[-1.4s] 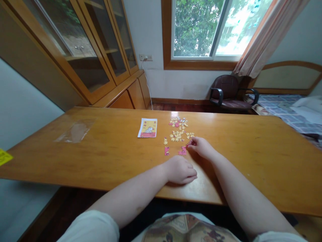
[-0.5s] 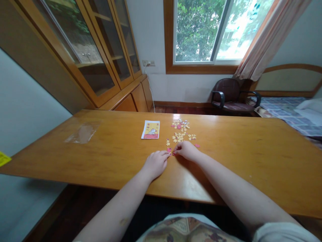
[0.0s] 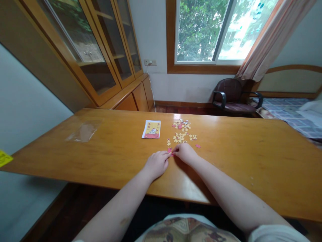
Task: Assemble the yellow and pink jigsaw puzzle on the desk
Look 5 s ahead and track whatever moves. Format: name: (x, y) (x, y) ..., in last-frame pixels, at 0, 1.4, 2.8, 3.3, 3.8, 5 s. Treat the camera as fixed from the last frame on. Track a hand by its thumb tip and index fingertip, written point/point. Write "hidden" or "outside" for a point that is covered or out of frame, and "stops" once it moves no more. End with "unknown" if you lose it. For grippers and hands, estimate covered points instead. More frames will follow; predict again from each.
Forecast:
pink puzzle piece: (198, 146) (198, 146) (197, 146) (197, 145) (196, 145) (176, 153)
right hand: (174, 154)/(172, 154) (176, 151)/(174, 151) (197, 146)/(200, 148) (198, 147)/(198, 148) (197, 147)/(196, 147) (177, 153)/(176, 150)

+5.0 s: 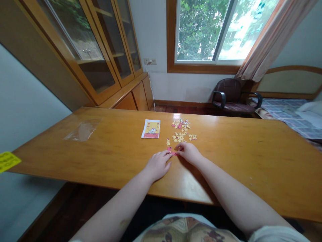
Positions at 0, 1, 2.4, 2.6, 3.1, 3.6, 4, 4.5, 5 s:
right hand: (176, 153)/(176, 150) (176, 153)/(176, 151) (181, 154)/(181, 153) (181, 155)/(181, 153) (188, 147)/(189, 147) (186, 154)/(185, 151) (182, 154)/(181, 155) (181, 155)/(180, 155) (186, 154)/(186, 150)

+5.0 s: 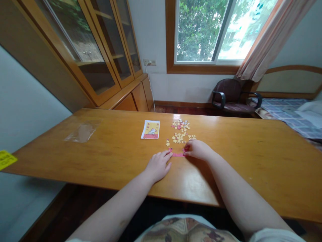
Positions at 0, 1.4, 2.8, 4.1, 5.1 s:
left hand: (170, 163)/(173, 154) (172, 160)/(175, 150) (182, 142)/(183, 136) (166, 139)/(168, 137) (184, 143)/(183, 135)
right hand: (185, 154)/(186, 151) (187, 158)/(188, 153) (186, 142)/(185, 135) (190, 140)/(190, 139) (189, 140)/(188, 139)

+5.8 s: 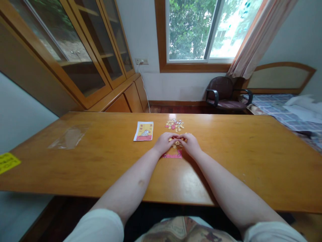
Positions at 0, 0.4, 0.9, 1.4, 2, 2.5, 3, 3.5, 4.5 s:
left hand: (177, 140)/(179, 137) (164, 135)/(164, 135) (162, 133)/(163, 134) (160, 136)/(163, 137) (160, 136)/(163, 135) (161, 136)/(162, 137) (162, 137)/(165, 137) (165, 140)/(170, 140) (173, 145)/(177, 142)
right hand: (178, 140)/(177, 140) (190, 131)/(189, 130) (198, 128)/(196, 126) (197, 135)/(194, 135) (188, 137)/(186, 136) (190, 135)/(188, 136) (190, 135)/(187, 135) (181, 141)/(178, 139) (179, 141)/(179, 142)

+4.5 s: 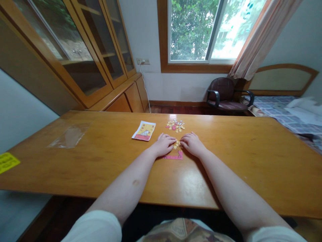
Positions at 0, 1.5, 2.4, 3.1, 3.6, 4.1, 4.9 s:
left hand: (174, 146)/(178, 143) (162, 138)/(166, 137) (165, 137)/(168, 138) (166, 140)/(166, 140) (164, 138)/(166, 139) (163, 141)/(167, 143) (163, 146)/(166, 146)
right hand: (180, 142)/(180, 143) (180, 142)/(179, 138) (180, 141)/(180, 136) (177, 150)/(172, 146) (177, 148)/(175, 146) (183, 145)/(179, 146) (185, 139)/(182, 139)

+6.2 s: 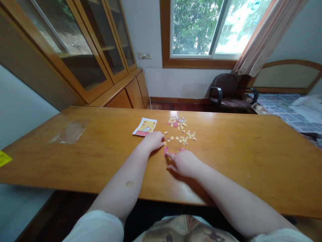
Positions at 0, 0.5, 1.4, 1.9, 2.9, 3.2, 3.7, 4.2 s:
left hand: (163, 144)/(164, 142) (163, 144)/(163, 142) (165, 144)/(166, 144) (164, 145)/(165, 145) (165, 146)/(165, 144) (165, 146)/(164, 145) (166, 145)/(164, 145) (189, 161)/(186, 158)
right hand: (169, 167)/(167, 154) (167, 164)/(167, 152) (168, 165)/(167, 153) (167, 165)/(167, 153) (168, 165)/(167, 153) (167, 165)/(167, 153) (167, 162)/(167, 153) (201, 133)/(200, 132)

